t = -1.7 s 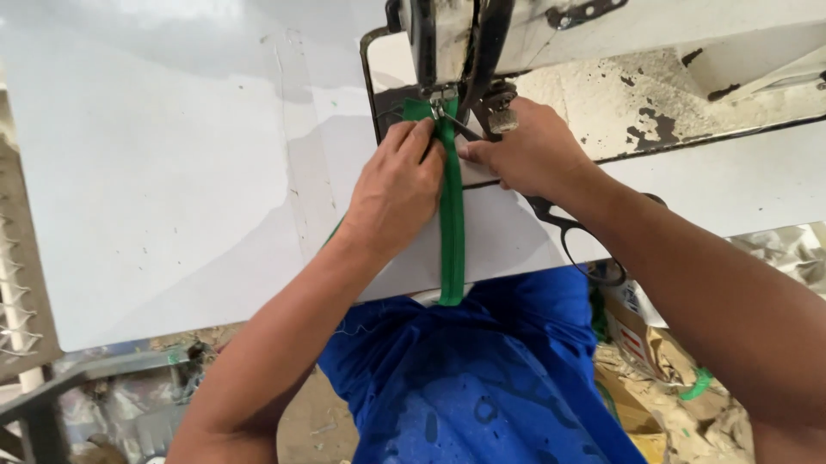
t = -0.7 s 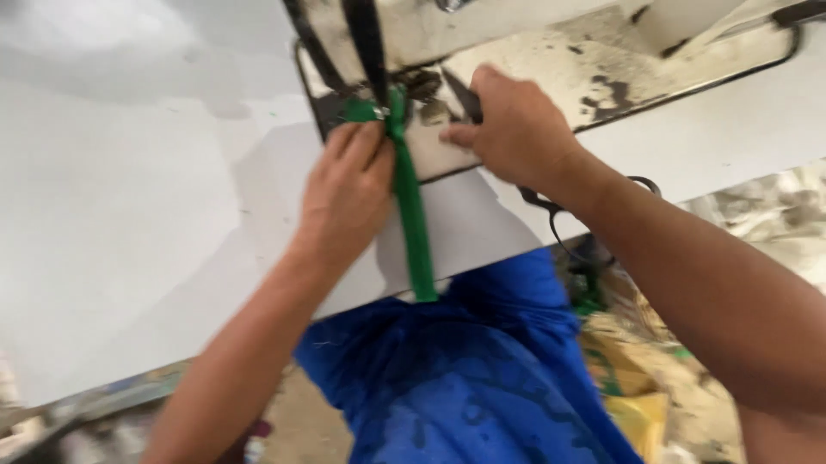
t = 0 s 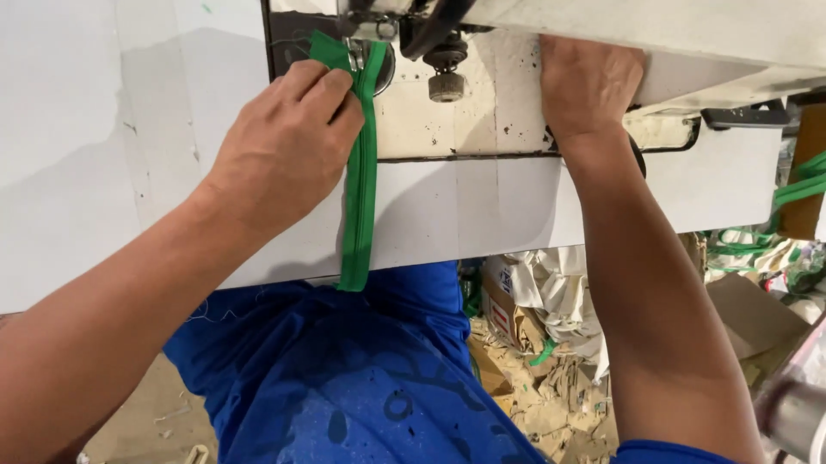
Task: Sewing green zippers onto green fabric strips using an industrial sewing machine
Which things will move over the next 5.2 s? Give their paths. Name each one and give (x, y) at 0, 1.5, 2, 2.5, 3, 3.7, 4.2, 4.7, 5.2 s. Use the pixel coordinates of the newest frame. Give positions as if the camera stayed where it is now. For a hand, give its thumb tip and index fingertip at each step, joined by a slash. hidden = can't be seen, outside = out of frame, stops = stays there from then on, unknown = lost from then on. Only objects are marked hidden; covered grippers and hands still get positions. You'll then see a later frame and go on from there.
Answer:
black scissors: (607, 135) (591, 117) stops
green zipper: (361, 174) (364, 183) (360, 186) (360, 181) (361, 185) (362, 182) (370, 219) (370, 219) (364, 192)
green fabric strip: (328, 54) (258, 144) (263, 141) (264, 132) (254, 149) (300, 148) (321, 206) (330, 206) (322, 178)
left hand: (336, 119)/(347, 111) (347, 112)/(351, 98) (347, 108)/(347, 93) (360, 106)/(356, 97) (352, 116)/(351, 98) (289, 217)/(216, 127) (355, 256)/(353, 234) (377, 258)/(367, 241) (337, 120)/(339, 96)
right hand: (562, 32)/(565, 72) (365, 122)/(361, 104) (355, 119)/(359, 107) (357, 122)/(357, 108) (355, 124)/(361, 109) (366, 131)/(367, 112) (381, 174)/(369, 155) (358, 187)/(347, 163) (358, 182)/(345, 165)

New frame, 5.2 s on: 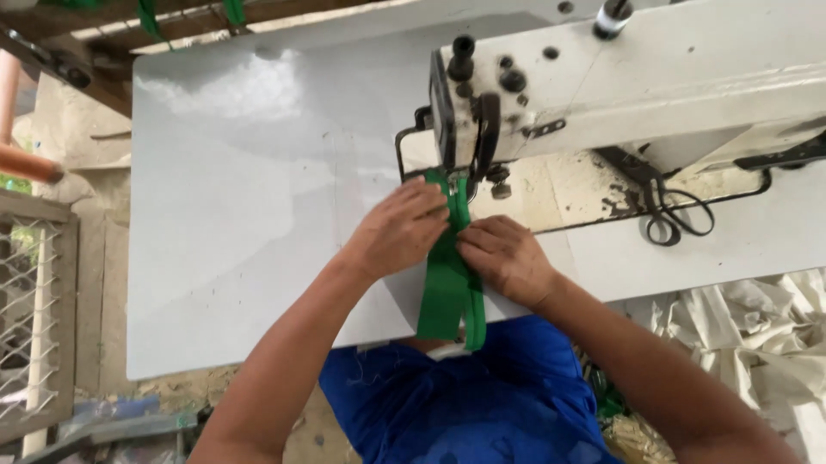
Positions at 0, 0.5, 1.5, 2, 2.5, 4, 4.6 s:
green zipper: (471, 268) (473, 272) (469, 288) (465, 291) (485, 274) (473, 262) (470, 258)
green fabric strip: (444, 262) (459, 263) (446, 285) (442, 282) (462, 280) (449, 267) (450, 262)
left hand: (450, 227)/(450, 213) (443, 243)/(452, 227) (445, 252)/(456, 239) (439, 252)/(450, 233) (458, 251)/(464, 236) (458, 250)/(459, 232) (457, 247)/(458, 232)
right hand: (466, 260)/(458, 252) (503, 267)/(495, 271) (471, 280)/(472, 273) (473, 268)/(471, 270) (484, 275)/(468, 262) (470, 276)/(468, 225) (470, 271)/(468, 242)

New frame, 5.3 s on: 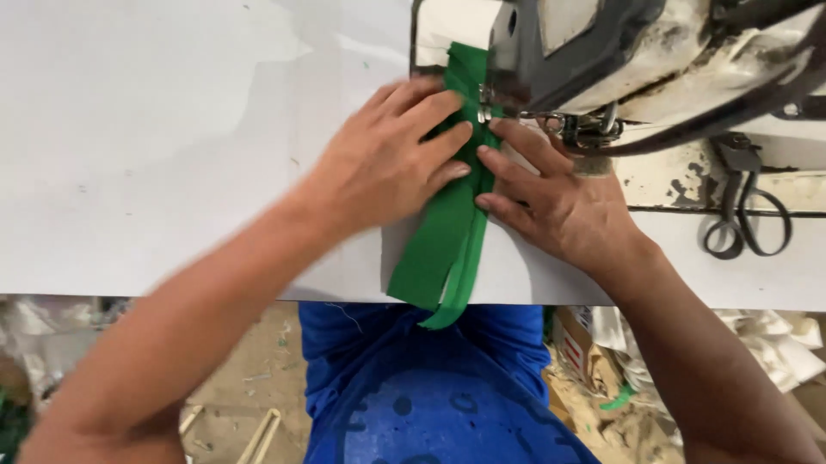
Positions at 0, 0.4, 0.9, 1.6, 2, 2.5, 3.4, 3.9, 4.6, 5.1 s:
green zipper: (480, 206) (482, 211) (477, 212) (492, 209) (497, 202) (493, 207) (487, 186) (485, 176) (499, 198) (498, 204)
green fabric strip: (452, 187) (456, 195) (451, 198) (465, 196) (469, 189) (467, 198) (468, 156) (466, 137) (475, 149) (473, 151)
left hand: (467, 173)/(462, 133) (449, 260)/(435, 151) (456, 271)/(426, 156) (475, 316)/(434, 305) (480, 319)/(435, 308) (473, 178)/(486, 157) (469, 159)/(479, 137) (456, 147)/(483, 119) (478, 243)/(464, 238) (490, 262)/(475, 255)
right hand: (484, 198)/(484, 153) (502, 209)/(499, 203) (476, 222)/(471, 214) (489, 227)/(480, 218) (487, 225)/(478, 215) (478, 228)/(477, 216) (479, 195)/(477, 185) (485, 177)/(480, 167) (487, 235)/(506, 200) (486, 207)/(479, 194)

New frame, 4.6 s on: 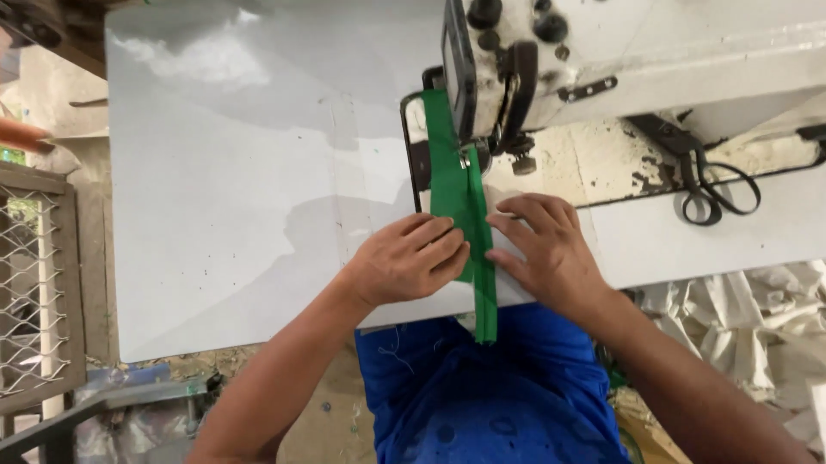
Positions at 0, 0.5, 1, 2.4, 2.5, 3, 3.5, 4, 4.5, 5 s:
green zipper: (480, 219) (473, 218) (479, 221) (478, 212) (480, 212) (481, 213) (481, 213) (480, 211) (480, 208) (482, 201)
green fabric strip: (449, 187) (446, 187) (448, 181) (449, 180) (450, 177) (451, 177) (448, 173) (450, 174) (453, 174) (454, 167)
left hand: (469, 251)/(459, 251) (472, 255)/(463, 254) (477, 267)/(435, 186) (478, 284)/(470, 205) (481, 283)/(470, 199) (484, 281)/(466, 203) (483, 281)/(470, 202) (477, 283)/(468, 213) (475, 281)/(469, 218) (472, 278)/(471, 219)
right hand: (483, 251)/(491, 222) (469, 225)/(463, 218) (479, 242)/(466, 230) (483, 244)/(472, 236) (483, 243)/(475, 237) (486, 246)/(481, 235) (482, 249)/(476, 238) (486, 248)/(478, 238) (488, 250)/(479, 238) (492, 246)/(482, 221)

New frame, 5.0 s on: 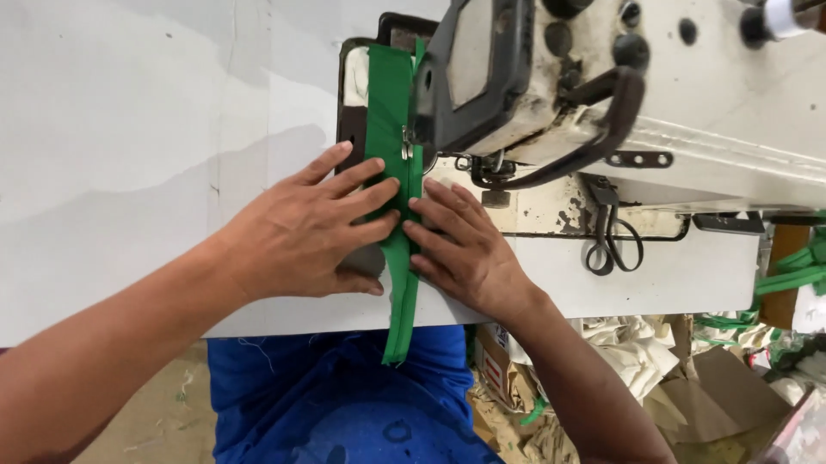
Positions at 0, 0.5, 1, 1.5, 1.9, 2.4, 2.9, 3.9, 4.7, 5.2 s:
green zipper: (412, 204) (402, 181) (400, 182) (402, 180) (403, 179) (404, 189) (404, 205) (407, 169) (393, 159) (399, 150)
green fabric strip: (388, 152) (378, 127) (373, 140) (374, 136) (375, 136) (376, 156) (377, 177) (381, 137) (367, 128) (373, 112)
left hand: (380, 294)/(393, 221) (384, 239)/(388, 202) (377, 234)/(379, 226) (394, 294)/(386, 208) (408, 305)/(397, 203) (409, 305)/(396, 205) (409, 306)/(396, 211) (407, 267)/(390, 198) (402, 274)/(386, 212) (398, 266)/(378, 221)
right hand: (410, 260)/(406, 228) (405, 229)/(404, 200) (394, 240)/(395, 230) (388, 250)/(395, 236) (389, 260)/(388, 245) (410, 252)/(403, 243) (411, 260)/(401, 245) (411, 226)/(404, 212) (393, 236)/(389, 219) (404, 242)/(392, 215)

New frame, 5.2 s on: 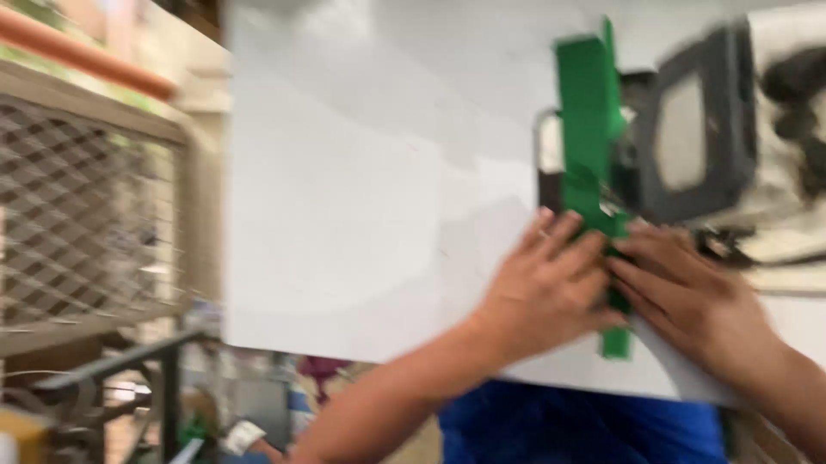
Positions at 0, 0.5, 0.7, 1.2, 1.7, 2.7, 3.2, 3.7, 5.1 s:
green zipper: (617, 193) (626, 192) (620, 193) (615, 198) (617, 187) (631, 158) (633, 233) (626, 216) (626, 195)
green fabric strip: (586, 161) (597, 153) (594, 146) (587, 170) (592, 147) (604, 94) (606, 116) (608, 137) (598, 140)
left hand: (625, 315)/(597, 267) (623, 283)/(601, 232) (623, 286)/(599, 234) (623, 293)/(595, 234) (626, 298)/(603, 225) (609, 222)/(600, 217) (583, 217)/(577, 226) (585, 214)/(577, 223) (589, 222)/(604, 216)
right hand: (626, 287)/(611, 259) (625, 250)/(614, 227) (617, 247)/(610, 232) (615, 238)/(615, 230) (615, 245)/(614, 235) (627, 226)/(621, 209) (623, 219)/(638, 190) (632, 221)/(628, 213) (619, 274)/(623, 251)

